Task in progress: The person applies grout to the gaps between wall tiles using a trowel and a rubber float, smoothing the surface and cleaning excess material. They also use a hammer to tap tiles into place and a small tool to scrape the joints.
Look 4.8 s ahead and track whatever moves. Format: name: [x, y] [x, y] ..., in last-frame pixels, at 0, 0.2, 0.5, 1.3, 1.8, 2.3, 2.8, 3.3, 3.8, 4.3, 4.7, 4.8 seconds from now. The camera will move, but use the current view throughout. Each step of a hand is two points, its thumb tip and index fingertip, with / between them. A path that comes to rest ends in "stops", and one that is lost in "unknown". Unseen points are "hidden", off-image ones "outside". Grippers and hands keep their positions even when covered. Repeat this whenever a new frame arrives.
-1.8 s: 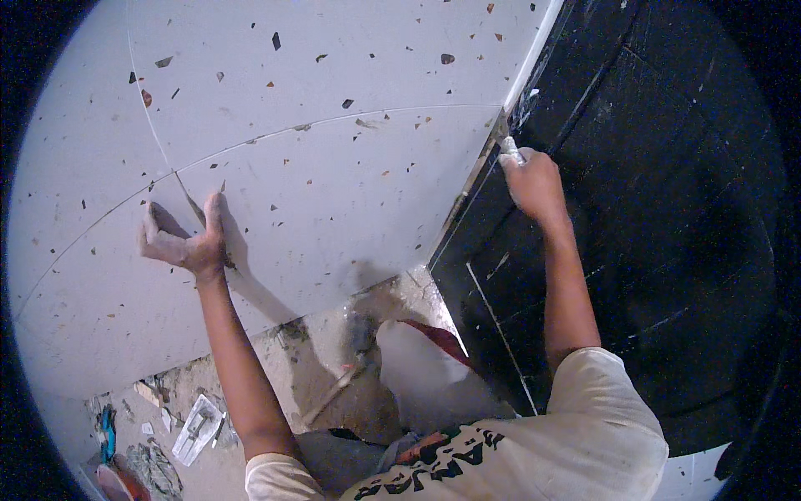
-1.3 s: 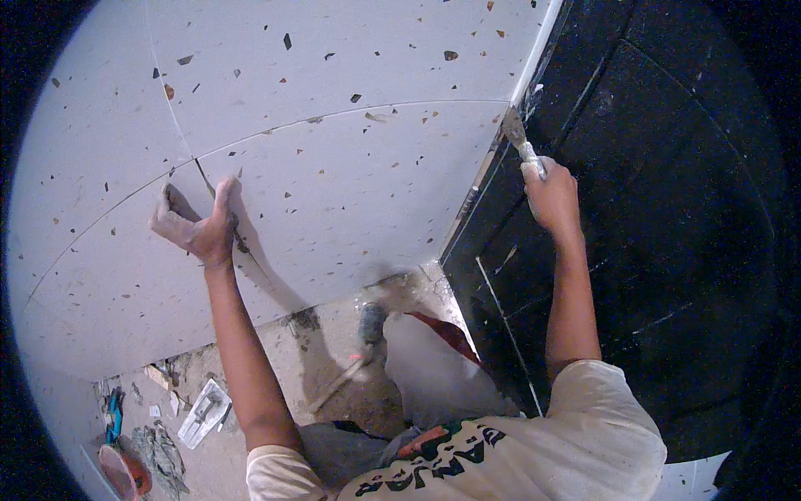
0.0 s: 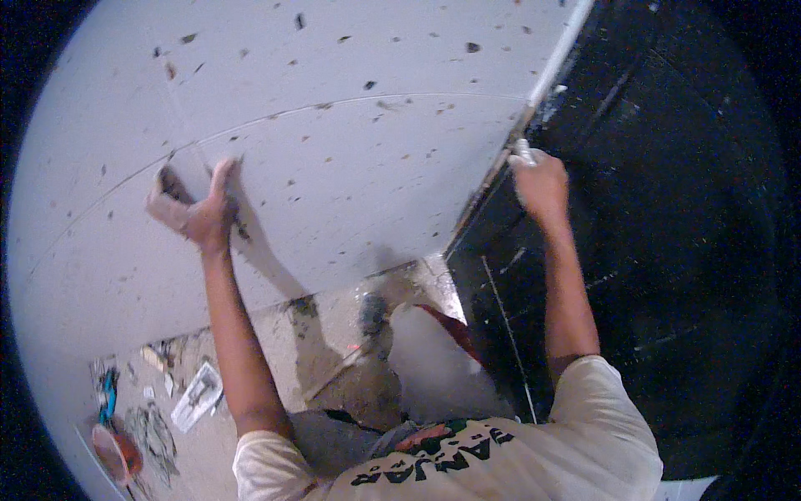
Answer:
metal putty knife with pale handle: [522, 147] [530, 147] [534, 151] [532, 148] [534, 151] [540, 153] [541, 166] [539, 156] [534, 159] [533, 159] [526, 166] [518, 165]
left hand: [229, 160]/[168, 171] [235, 149]/[174, 159] [291, 145]/[253, 134] [397, 192]/[381, 180] [436, 243]/[418, 236] [527, 153]/[528, 169] [544, 142]/[550, 157] [537, 130]/[542, 144] [535, 136]/[537, 149] [531, 144]/[534, 157] [523, 148]/[524, 162] [519, 148]/[519, 162]
right hand: [516, 159]/[525, 161] [525, 155]/[534, 160] [529, 158]/[533, 163] [530, 158]/[536, 161] [531, 145]/[538, 161] [546, 159]/[543, 164] [553, 160]/[542, 157] [448, 296]/[448, 290] [443, 311]/[446, 306] [414, 298]/[415, 294] [451, 259]/[452, 253] [467, 247]/[466, 242]

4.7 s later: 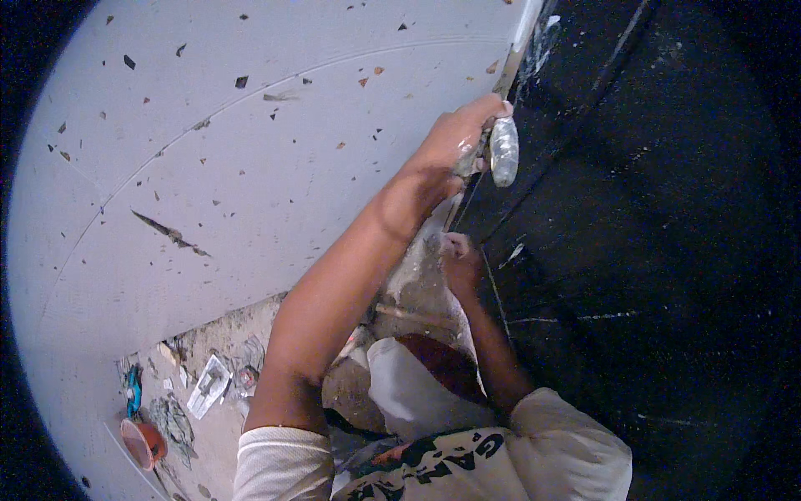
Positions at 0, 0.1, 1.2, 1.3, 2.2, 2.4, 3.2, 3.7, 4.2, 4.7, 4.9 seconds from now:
metal putty knife with pale handle: [504, 133] [493, 132] [516, 121] [513, 120] [506, 142] [503, 158] [433, 180] [332, 224] [270, 255] [162, 239] [199, 314]
left hand: [497, 107]/[501, 127] [492, 108]/[496, 127] [518, 104]/[518, 124] [514, 101]/[514, 123] [515, 124]/[515, 145] [513, 142]/[509, 166] [447, 189]/[441, 190] [155, 201]/[171, 177] [30, 299]/[40, 272] [44, 310]/[45, 290] [34, 338]/[32, 313]
right hand: [440, 245]/[443, 237] [454, 232]/[455, 226] [528, 50]/[532, 50] [526, 47]/[535, 50] [526, 57]/[529, 56] [524, 55]/[526, 52] [456, 226]/[452, 210] [368, 243]/[373, 221] [290, 269]/[301, 252] [199, 248]/[204, 246] [230, 318]/[231, 301]

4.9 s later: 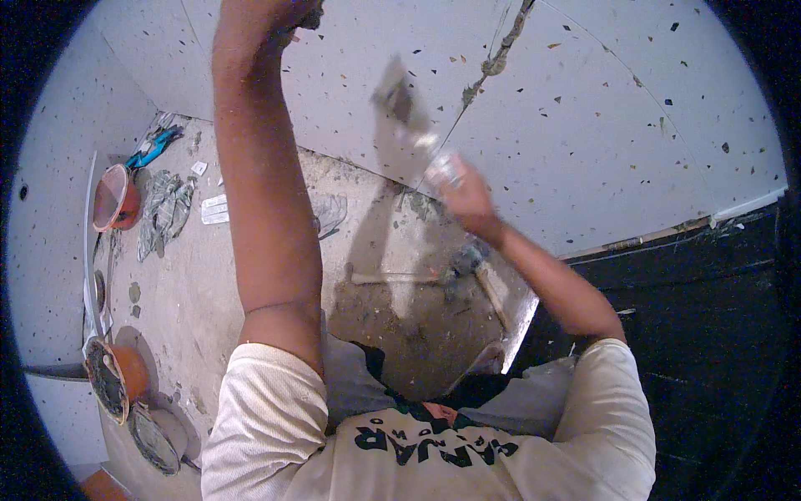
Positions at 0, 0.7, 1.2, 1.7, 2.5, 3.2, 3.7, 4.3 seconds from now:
metal putty knife with pale handle: [423, 140] [381, 274] stops
rubber mallet with wooden handle: [473, 264] [479, 265] [528, 219] [632, 173] [626, 297] [652, 217] [633, 206] [591, 216]
left hand: outside [561, 127]/[541, 58] [592, 109]/[591, 46] [594, 106]/[586, 41] [597, 106]/[588, 41] [575, 126]/[554, 73] unknown
right hand: [434, 172]/[441, 161] [484, 300]/[489, 291] [521, 259]/[527, 249] [598, 216]/[599, 210] [612, 214]/[609, 209] [611, 219]/[606, 214] [589, 185]/[606, 175] [570, 203]/[591, 199]

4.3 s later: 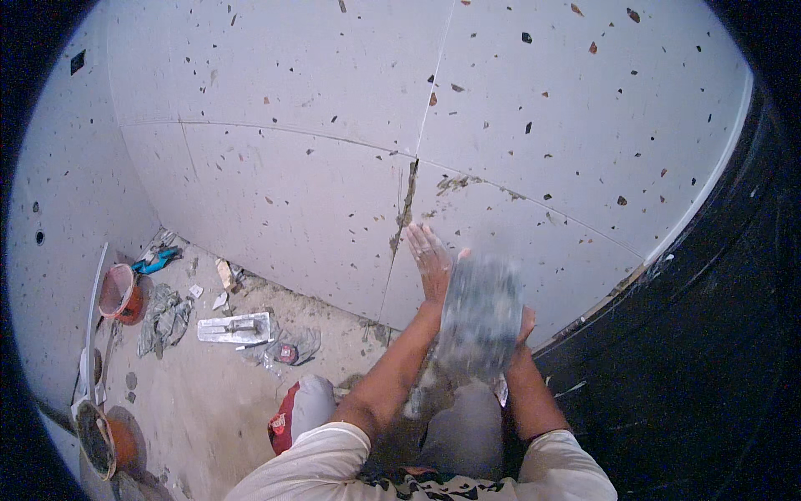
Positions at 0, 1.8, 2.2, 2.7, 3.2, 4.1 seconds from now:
rubber mallet with wooden handle: [482, 318] [575, 311] [584, 301] [571, 293] [519, 289] [428, 295]
left hand: [463, 248]/[424, 226] [514, 247]/[495, 207] [529, 235]/[521, 195] [528, 236]/[518, 194] [446, 277]/[397, 271] [451, 281]/[404, 262]
right hand: [472, 311]/[492, 302] [548, 320]/[553, 310] [545, 314]/[553, 309] [563, 324]/[565, 323] [511, 329]/[514, 329] [459, 310]/[471, 297]

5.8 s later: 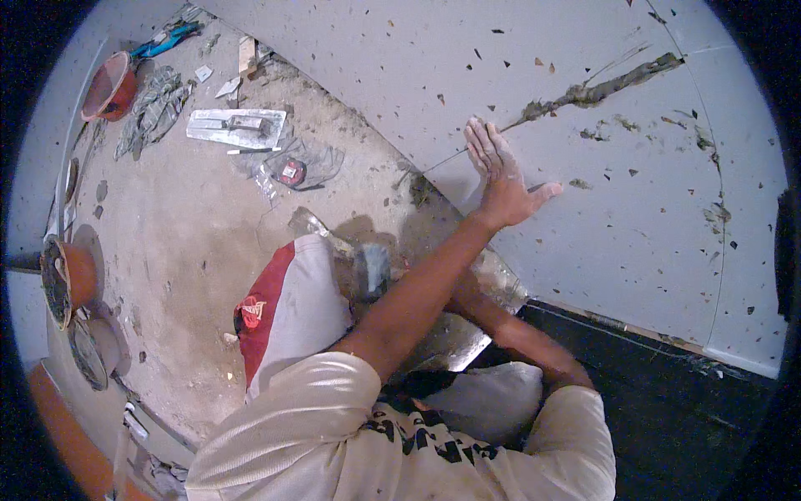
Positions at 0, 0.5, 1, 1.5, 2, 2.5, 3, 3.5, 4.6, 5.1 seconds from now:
rubber mallet with wooden handle: [377, 272] [413, 214] [448, 223] [466, 248] [422, 288] [486, 234] [386, 267] [397, 235] [407, 254] [440, 217]
left hand: [559, 190]/[484, 125] [557, 186]/[482, 121] [550, 180]/[482, 120] [459, 138]/[439, 151] unknown
right hand: [420, 272]/[430, 241] [432, 261]/[436, 238] [477, 263]/[488, 260] [493, 276]/[507, 267] [487, 266]/[504, 253] [499, 270]/[517, 261] [439, 265]/[447, 255] [428, 261]/[433, 250] [471, 255]/[472, 249] [468, 256]/[478, 257]

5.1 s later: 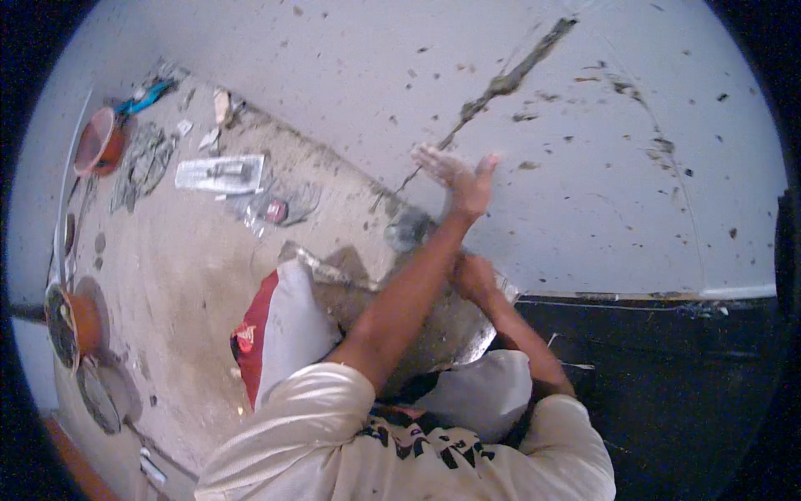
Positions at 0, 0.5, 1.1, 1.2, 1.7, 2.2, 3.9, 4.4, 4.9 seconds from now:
metal putty knife with pale handle: [320, 269] [320, 269] [320, 269] [320, 269] [320, 269] [320, 269] [318, 272] [363, 243] [401, 233]
rubber mallet with wooden handle: [413, 233] [476, 238] [553, 218] [570, 224] [583, 240] [584, 193] [436, 274] stops
left hand: [488, 156]/[414, 150] [477, 157]/[409, 150] [517, 185]/[470, 135] [529, 187]/[490, 131] [534, 186]/[498, 124] [518, 188]/[493, 132] unknown
right hand: [446, 263]/[456, 263] [477, 276]/[490, 280] [542, 261]/[545, 257] [552, 264]/[554, 253] [572, 232]/[578, 225] [566, 232]/[566, 231] [338, 283]/[345, 267] [355, 267]/[374, 254] [394, 241]/[409, 243]

